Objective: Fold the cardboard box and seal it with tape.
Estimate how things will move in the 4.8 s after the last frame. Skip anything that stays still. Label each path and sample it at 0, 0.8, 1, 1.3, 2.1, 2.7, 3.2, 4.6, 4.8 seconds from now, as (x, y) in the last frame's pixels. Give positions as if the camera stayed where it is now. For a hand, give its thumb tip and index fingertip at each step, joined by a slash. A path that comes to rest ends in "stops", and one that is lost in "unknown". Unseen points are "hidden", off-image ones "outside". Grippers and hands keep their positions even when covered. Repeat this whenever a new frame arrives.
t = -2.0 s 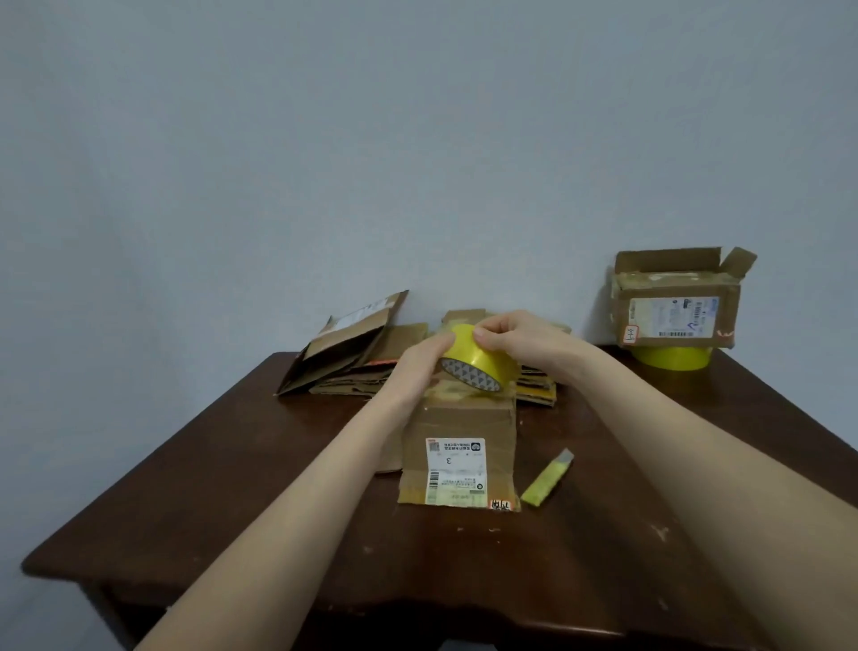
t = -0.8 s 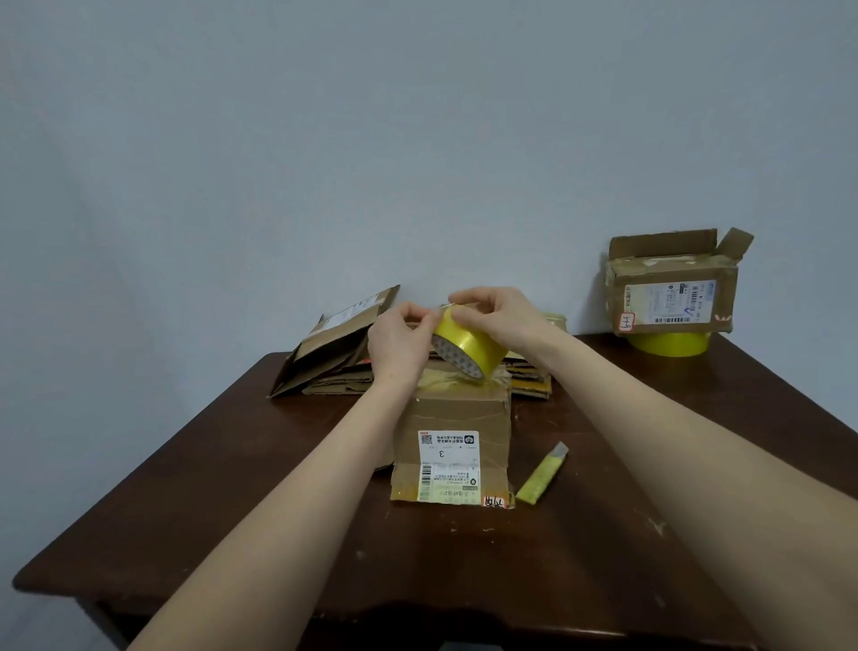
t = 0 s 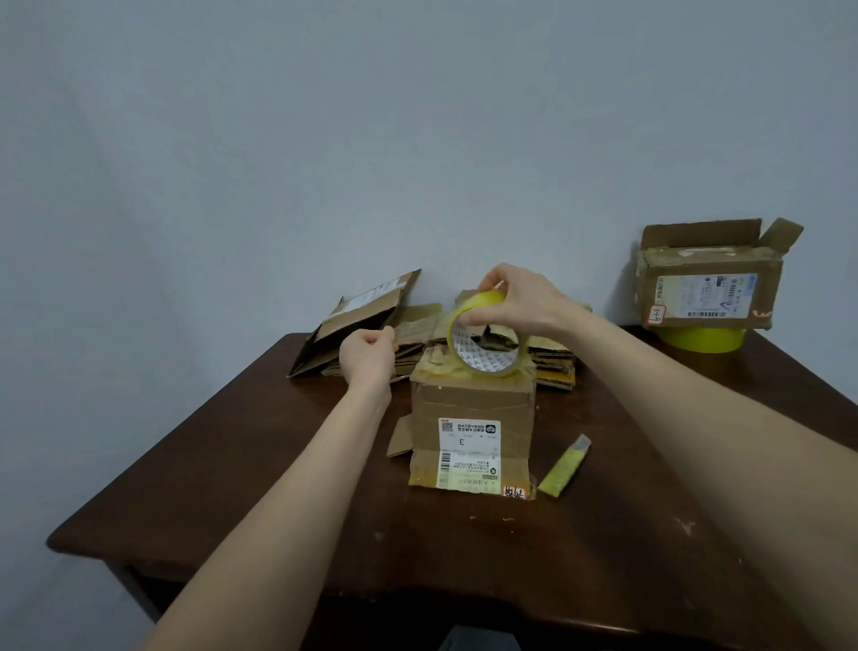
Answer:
yellow tape roll: (487, 334) (476, 353) (483, 351) (503, 349) (493, 344) (556, 387) (539, 398) (521, 408) (524, 411)
small cardboard box with white and green label: (473, 423) (473, 423) (496, 438) (502, 437) (469, 433) (462, 428) (439, 418) (423, 406) (423, 407)
left hand: (385, 327)/(397, 342) (427, 369)/(413, 349) (491, 418)/(465, 359) (485, 414)/(463, 353) (474, 410)/(466, 360) (470, 410)/(471, 359) (500, 401)/(498, 347) (498, 410)/(489, 341) (505, 398)/(496, 339)
right hand: (458, 317)/(475, 291) (444, 330)/(452, 305) (467, 338)/(482, 308) (489, 329)/(497, 313) (483, 337)/(501, 315) (531, 366)/(537, 347) (536, 369)/(535, 372) (539, 361)/(535, 363) (559, 419)/(580, 422)

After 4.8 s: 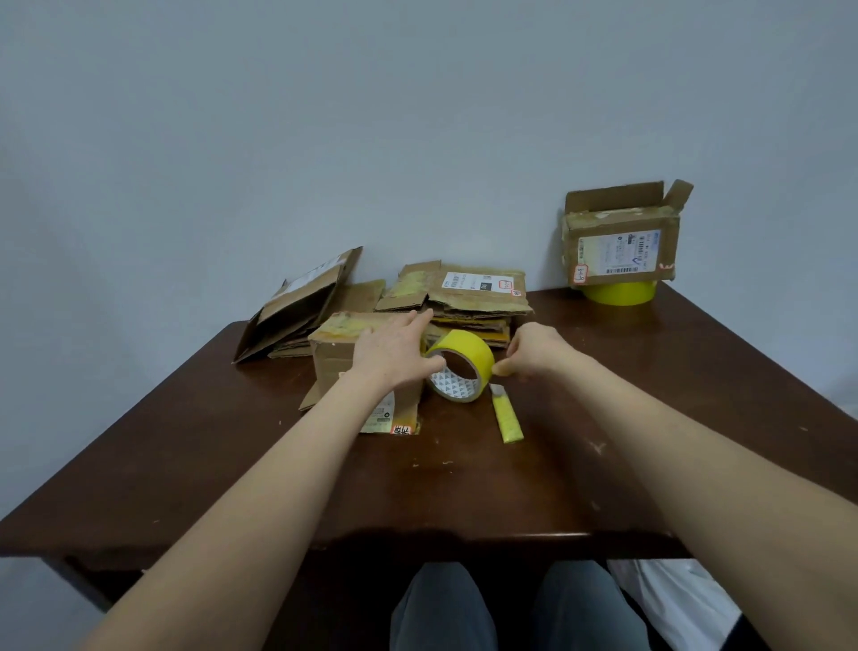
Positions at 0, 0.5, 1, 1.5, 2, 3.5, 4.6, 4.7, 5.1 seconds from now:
yellow tape roll: (460, 366) (460, 366) (460, 366) (465, 368) (491, 362) (488, 358) (479, 365) (479, 364) (493, 355)
yellow utility knife: (505, 413) (512, 365) (431, 303) (411, 318) (412, 321) (432, 340) (431, 352) (429, 351) (425, 359)
left hand: (441, 356)/(431, 303) (411, 311)/(420, 298) (432, 291)/(434, 310) (411, 317)/(405, 324) (409, 324)/(403, 325) (437, 338)/(429, 338) (431, 347)/(428, 349) (430, 347)/(427, 350) (424, 358)/(421, 359)
right hand: (491, 370)/(510, 372) (504, 366)/(520, 372) (464, 300)/(448, 297) (438, 335)/(451, 337) (457, 336)/(465, 328) (477, 329)/(476, 337) (470, 338)/(471, 345) (471, 337)/(473, 345) (488, 326)/(488, 334)

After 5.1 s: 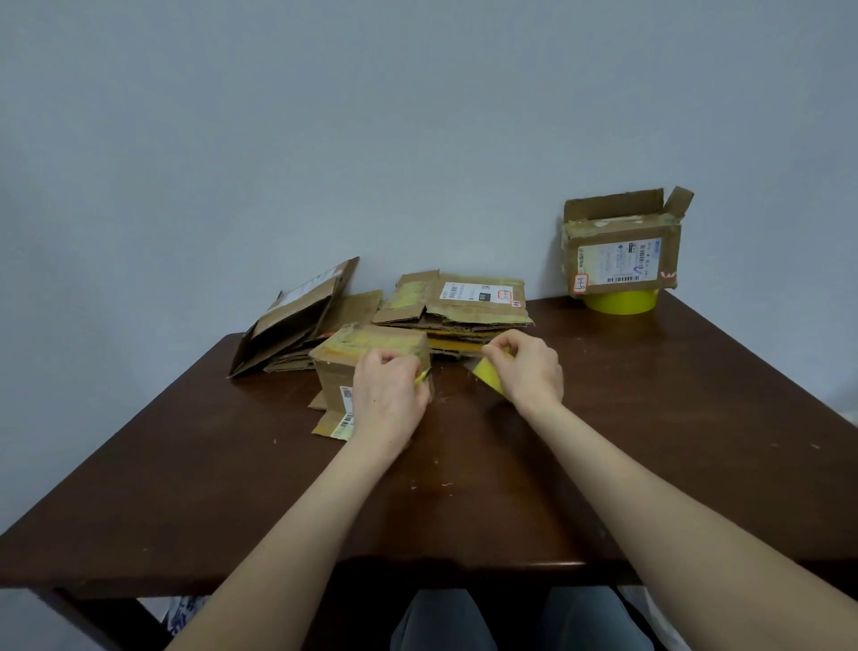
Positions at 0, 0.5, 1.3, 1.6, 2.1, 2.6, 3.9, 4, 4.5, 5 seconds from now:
yellow tape roll: (492, 372) (555, 351) (595, 349) (585, 350) (574, 339) (539, 369) (566, 383) stops
small cardboard box with white and green label: (365, 378) (374, 374) (374, 374) (374, 374) (374, 374) (374, 374) (382, 395) (381, 392) (403, 372) (402, 326)
yellow utility knife: (422, 376) (513, 397) (546, 425) stops
left hand: (421, 374)/(418, 376) (516, 388)/(512, 377) (585, 319)/(581, 313) (572, 306)/(573, 311) (554, 303)/(535, 315) (451, 289)/(453, 300) (354, 346)/(340, 366) (339, 331)/(340, 362) (368, 349)/(340, 329) (382, 312)/(340, 284)
right hand: (486, 340)/(486, 349) (554, 303)/(551, 312) (588, 305)/(582, 315) (567, 309)/(576, 310) (559, 321)/(562, 297) (537, 356)/(525, 342) (394, 344)/(416, 360) (413, 332)/(420, 359) (442, 366)/(462, 333) (409, 326)/(443, 276)

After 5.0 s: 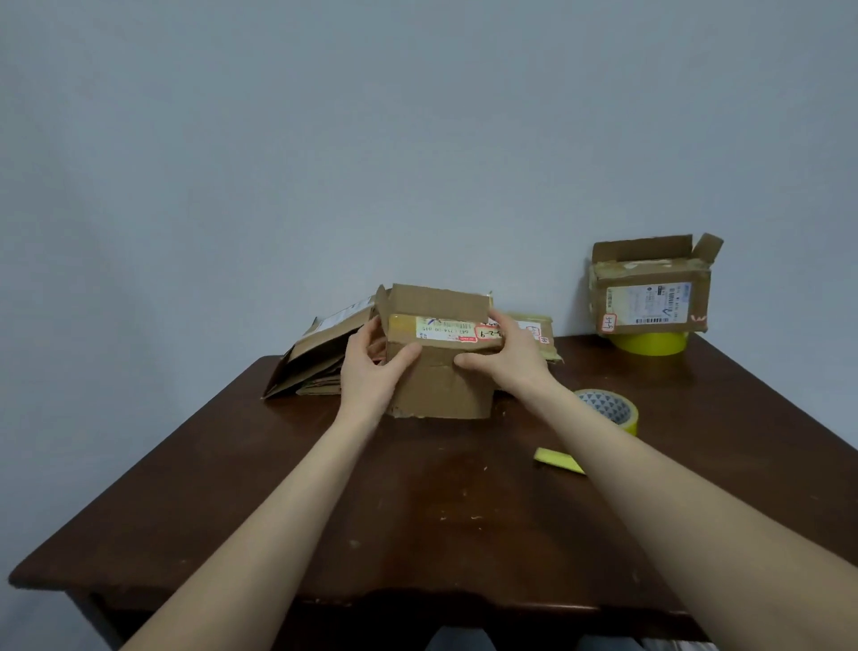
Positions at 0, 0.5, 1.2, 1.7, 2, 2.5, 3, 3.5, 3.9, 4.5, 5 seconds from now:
small cardboard box with white and green label: (440, 357) (464, 309) (685, 333) stops
cardboard box with white 010 label: (528, 333) (528, 333) (528, 333) (528, 333) (483, 319) (445, 314) (409, 399) (408, 400) (411, 408) stops
left hand: (422, 343)/(381, 315) (442, 312)/(411, 276) (648, 355)/(647, 316) (490, 315)/(488, 296) (446, 328)/(441, 345) (390, 306)/(361, 296) (378, 384)/(342, 343) (363, 352)/(356, 350) (367, 355)/(385, 354) (393, 344)/(403, 329) (402, 351)/(409, 336)
right hand: (446, 357)/(478, 311) (491, 312)/(510, 285) (685, 358)/(691, 317) (546, 330)/(568, 327) (523, 319)/(532, 324) (491, 341)/(500, 319) (438, 397)/(477, 322) (452, 347)/(452, 352) (439, 351)/(429, 339) (411, 374)/(415, 335) (412, 380)/(420, 341)

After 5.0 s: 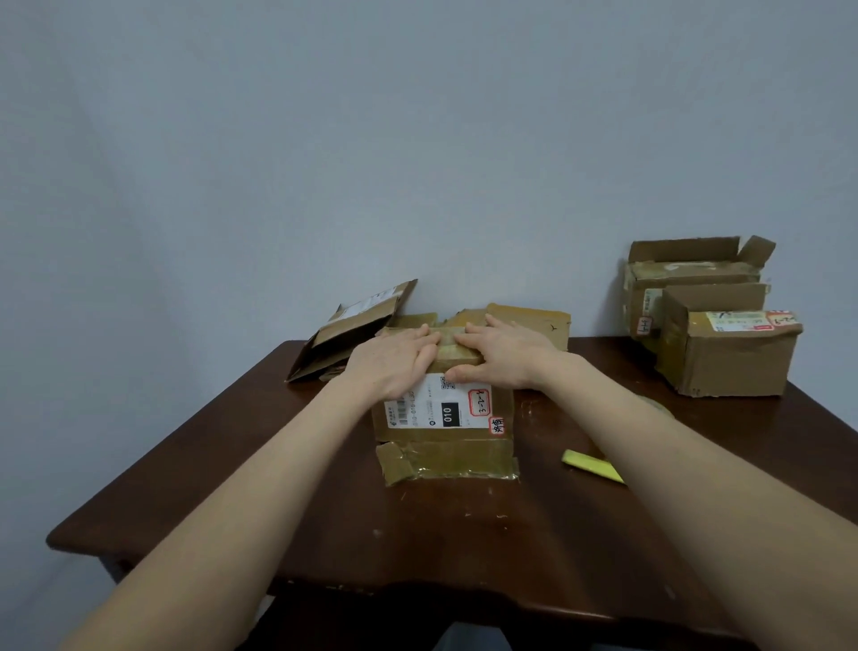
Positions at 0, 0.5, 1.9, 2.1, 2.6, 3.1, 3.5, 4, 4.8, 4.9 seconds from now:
yellow tape roll: (654, 412) (654, 412) (577, 315) (561, 276) (468, 281) (453, 295) (443, 250) (449, 310) (442, 308) (449, 306)
left hand: (432, 342)/(439, 328) (456, 315)/(464, 301) (544, 284)/(545, 294) (506, 249)/(511, 259) (357, 281)/(362, 285) (340, 332)/(346, 334) (330, 286)/(334, 289) (343, 351)/(350, 352) (448, 377)/(416, 332) (451, 377)/(419, 327)
right hand: (442, 373)/(450, 334) (495, 307)/(481, 321) (570, 290)/(562, 296) (541, 289)/(560, 254) (432, 267)/(437, 242) (420, 281)/(435, 265) (413, 225)/(431, 209) (418, 278)/(424, 263) (441, 304)/(457, 287) (442, 295)/(455, 284)

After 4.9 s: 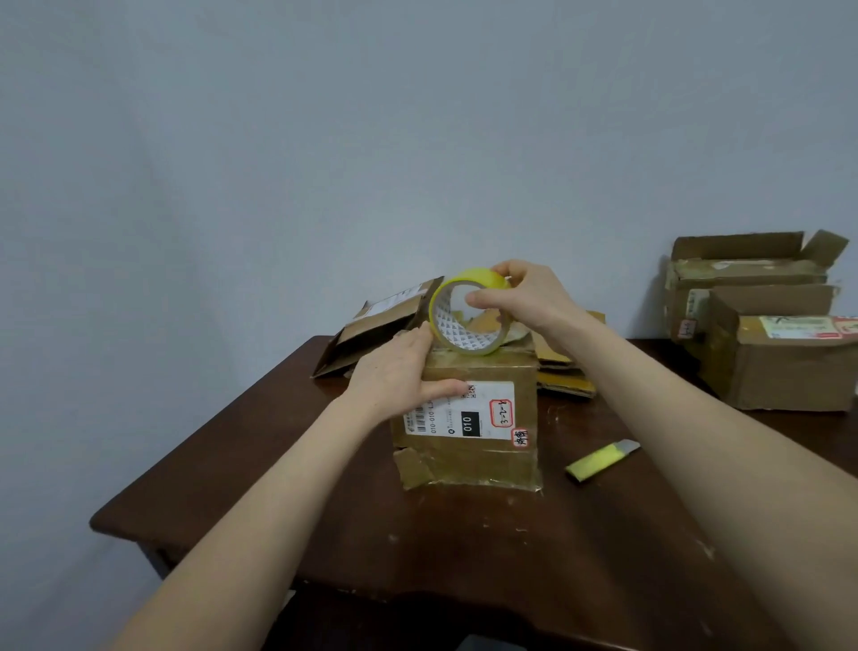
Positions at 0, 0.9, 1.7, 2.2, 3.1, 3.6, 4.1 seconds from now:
yellow tape roll: (471, 311) (534, 310) (588, 356) (585, 359) (600, 402) (590, 396) (588, 401)
cardboard box with white 010 label: (466, 408) (473, 402) (478, 400) (472, 394) (460, 388) (455, 386) (453, 386)
left hand: (472, 384)/(441, 329) (519, 383)/(489, 332) (489, 382)/(471, 330) (548, 366)/(537, 321) (520, 389)/(538, 343) (515, 385)/(529, 339) (506, 385)/(523, 345)
right hand: (464, 299)/(479, 286) (517, 276)/(534, 269) (577, 325)/(591, 320) (596, 323)/(585, 324) (586, 383)/(590, 361) (578, 379)/(584, 356) (570, 381)/(574, 356)

